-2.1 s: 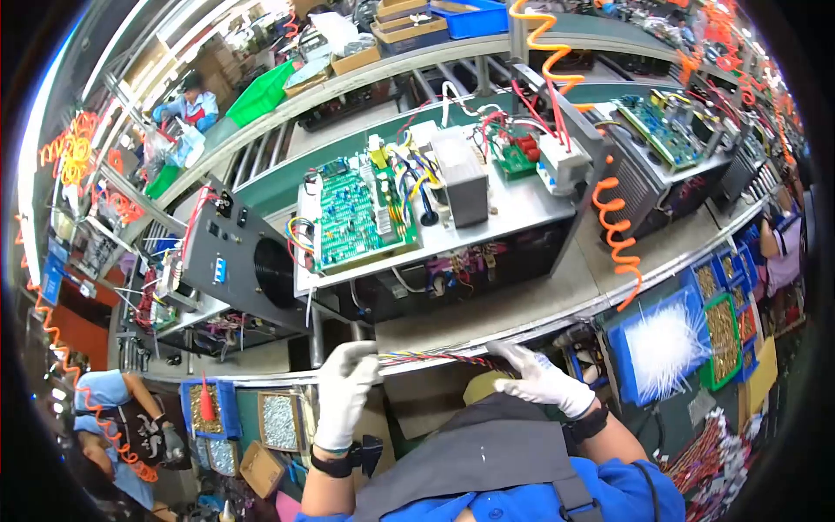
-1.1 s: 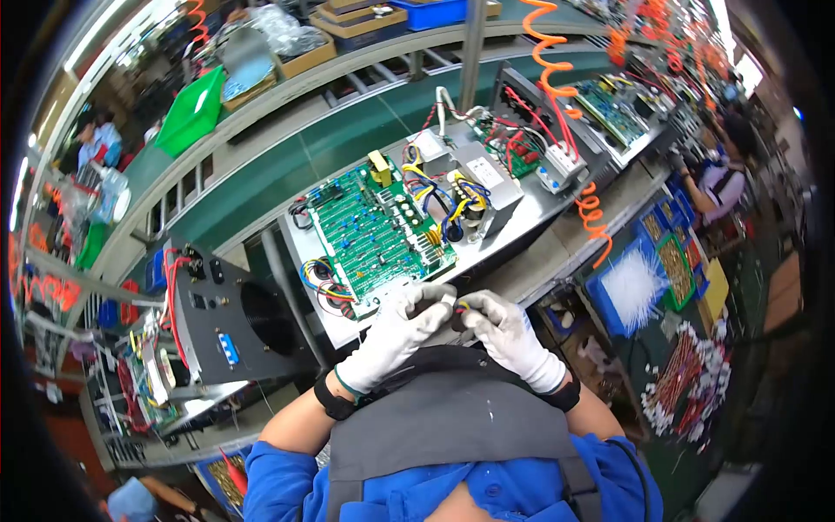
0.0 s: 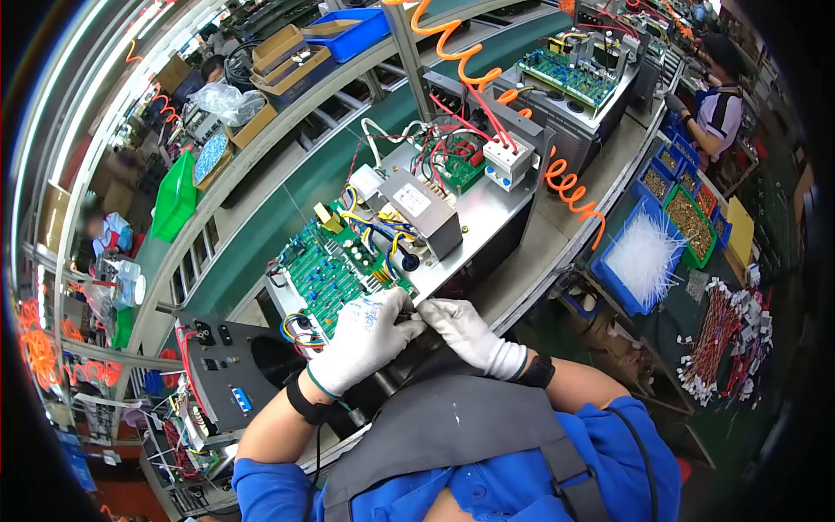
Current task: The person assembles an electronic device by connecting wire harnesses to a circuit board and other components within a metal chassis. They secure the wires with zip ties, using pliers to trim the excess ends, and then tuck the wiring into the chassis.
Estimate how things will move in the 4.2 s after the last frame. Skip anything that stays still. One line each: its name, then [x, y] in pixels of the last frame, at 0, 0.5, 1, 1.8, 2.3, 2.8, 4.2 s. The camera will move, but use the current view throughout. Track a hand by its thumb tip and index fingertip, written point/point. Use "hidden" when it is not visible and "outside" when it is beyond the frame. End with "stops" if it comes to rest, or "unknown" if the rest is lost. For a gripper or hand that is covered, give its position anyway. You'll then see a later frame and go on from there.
twisted multicolored wire harness: [415, 313] [427, 302] [423, 301] [420, 303] [425, 296] [421, 305] [413, 266]
left hand: [420, 325]/[405, 313] [407, 268]/[408, 264] [409, 269]/[410, 262] [412, 269]/[416, 259] [411, 266]/[412, 254] [409, 261]/[403, 240] [427, 296]/[416, 279]
right hand: [426, 303]/[416, 322] [441, 297]/[429, 290] [429, 299]/[418, 289] [430, 301]/[417, 285] [432, 281]/[420, 275] [426, 299]/[416, 285] [435, 271]/[423, 266]

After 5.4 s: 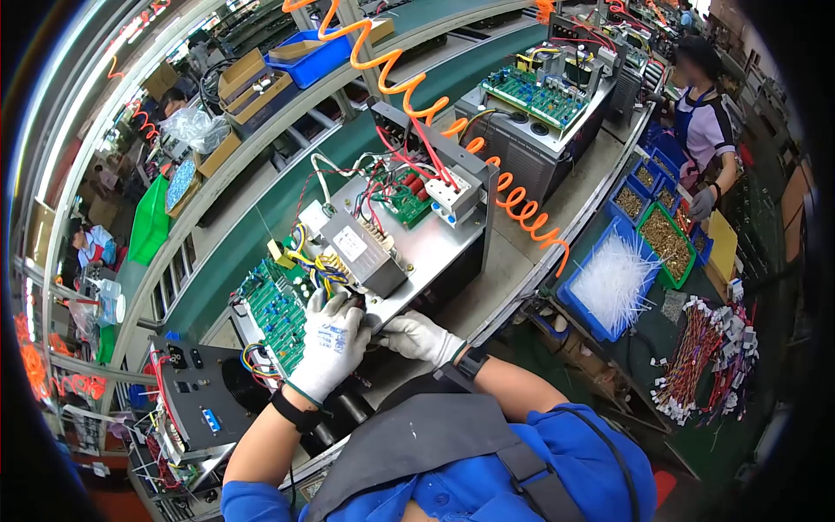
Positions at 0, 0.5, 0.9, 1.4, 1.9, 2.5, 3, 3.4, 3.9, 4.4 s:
twisted multicolored wire harness: [357, 300] [362, 298] [349, 314] [347, 319] [343, 309] [325, 292] [335, 283] [334, 271] [330, 278] [327, 271]
left hand: [366, 333]/[360, 321] [366, 327]/[365, 306] [351, 388]/[340, 384] [325, 377]/[318, 377] [328, 324]/[326, 313] [291, 257]/[295, 242] [317, 256]/[321, 250] [323, 263]/[325, 255] [325, 265]/[324, 262] [314, 253]/[314, 238]
right hand: [380, 333]/[369, 324] [383, 330]/[374, 317] [393, 326]/[385, 318] [445, 329]/[442, 322] [428, 338]/[422, 322] [352, 315]/[355, 311] [349, 316]/[356, 311] [347, 305]/[345, 300] [338, 305]/[337, 296] [422, 322]/[415, 290]

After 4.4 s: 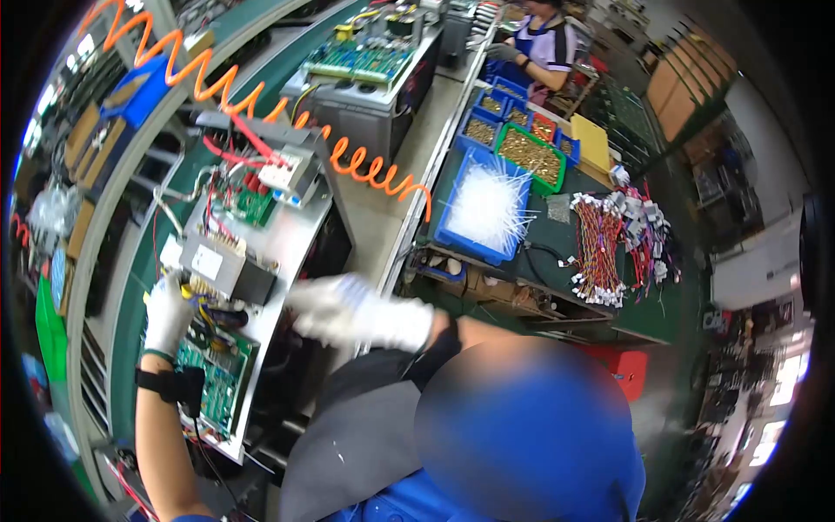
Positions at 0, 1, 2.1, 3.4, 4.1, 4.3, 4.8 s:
twisted multicolored wire harness: [206, 308] hidden [198, 312] [187, 304] [217, 306] [218, 305] [217, 298]
left hand: [187, 295]/[182, 280] [142, 298]/[137, 292] [161, 308]/[160, 295] [148, 309]/[144, 303] [178, 407]/[161, 397] [185, 408]/[167, 397] [186, 408]/[165, 394]
right hand: [304, 317]/[285, 288] [160, 314]/[158, 302] [176, 294]/[177, 284] [146, 309]/[156, 300] [169, 300]/[171, 284] stops

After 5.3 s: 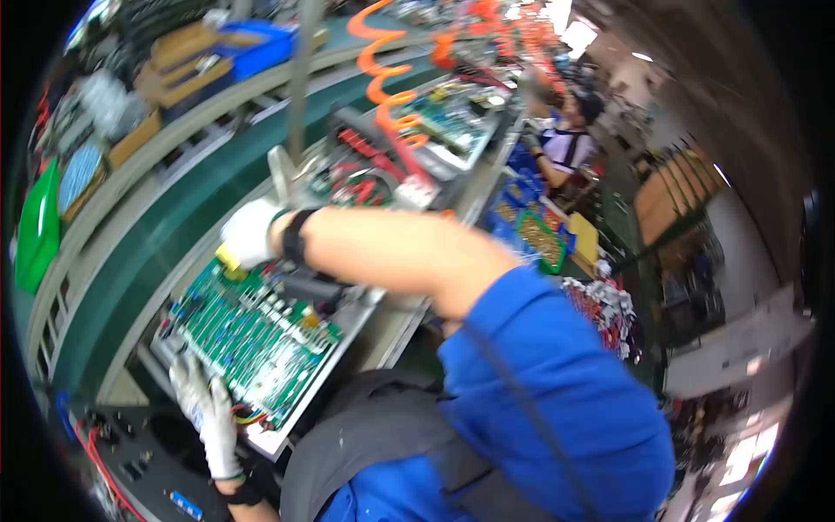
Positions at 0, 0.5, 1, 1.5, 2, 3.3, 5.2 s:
twisted multicolored wire harness: [308, 279] [307, 285] [307, 285] [368, 346] [367, 337] [323, 313] hidden
left hand: [216, 381]/[191, 360] [289, 428]/[246, 398] [327, 415]/[314, 399] [376, 356]/[373, 338] [388, 346]/[382, 351] [327, 341]/[328, 354] [329, 328]/[331, 327]
right hand: [239, 264]/[243, 253] [438, 373]/[435, 361] [402, 347]/[387, 325] [378, 358]/[373, 354] [389, 341]/[381, 333] [355, 308]/[354, 314] [553, 282]/[545, 274]

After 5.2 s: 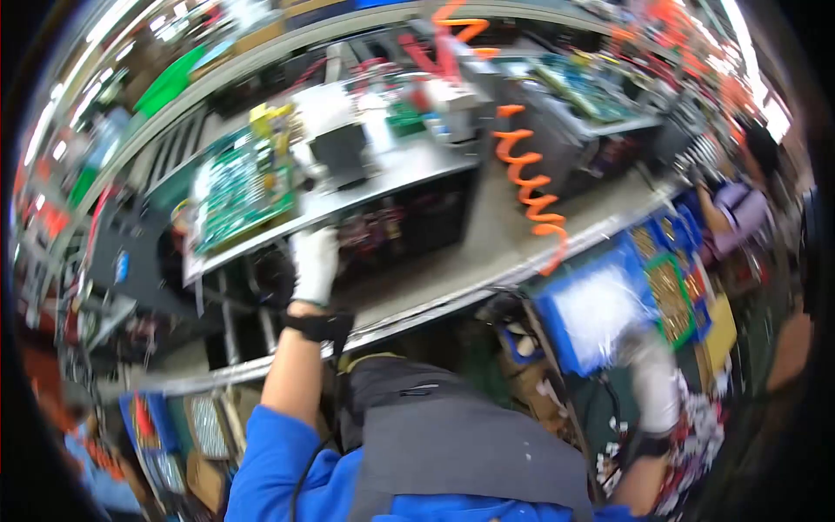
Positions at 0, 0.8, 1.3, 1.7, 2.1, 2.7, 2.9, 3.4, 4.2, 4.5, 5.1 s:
left hand: [324, 225]/[329, 227] [327, 228]/[328, 225] [325, 246]/[302, 224] [297, 293]/[293, 276] [248, 167]/[251, 154] [393, 353]/[397, 341] [440, 363]/[446, 348] [478, 377]/[483, 357] [460, 370]/[463, 361] [461, 365]/[466, 359] [484, 371]/[488, 366]
right hand: [643, 343]/[639, 326] [526, 379]/[513, 369] [714, 334]/[711, 322] [514, 320]/[505, 314] [343, 270]/[334, 261] [626, 363]/[622, 360] [625, 363]/[628, 362] [640, 373]/[640, 373] [588, 279]/[595, 279] [613, 280]/[610, 278] [675, 289]/[675, 288]

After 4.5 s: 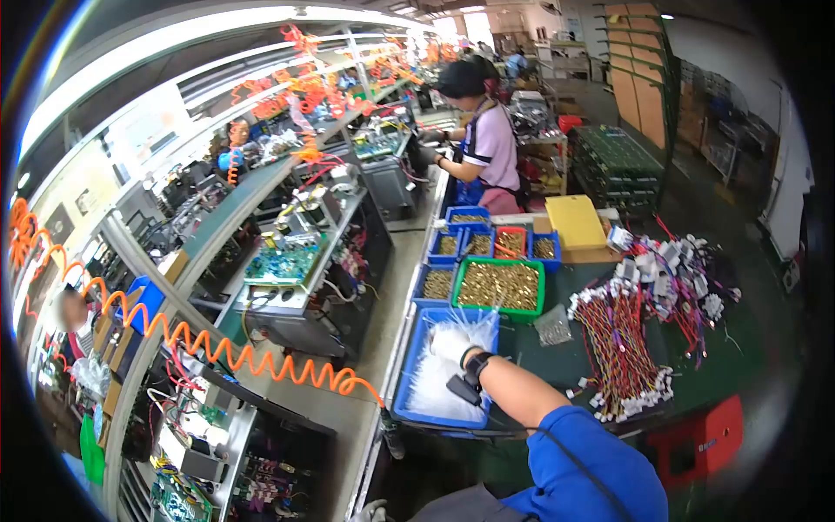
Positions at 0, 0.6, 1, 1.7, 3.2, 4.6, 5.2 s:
small bunch of white zip ties: hidden [476, 300] [447, 314] outside [316, 484] [279, 431] [271, 439]
left hand: [383, 509]/[387, 502] [403, 498]/[407, 491] [356, 468]/[352, 450] [297, 521]/[315, 519] [324, 481]/[325, 484] [275, 438]/[272, 432] [273, 443]/[276, 445]
right hand: [433, 345]/[433, 344] [471, 294]/[471, 294] [461, 295]/[460, 294] [297, 506]/[295, 502] [319, 473]/[320, 466] [284, 439]/[277, 426] [282, 432]/[288, 430]

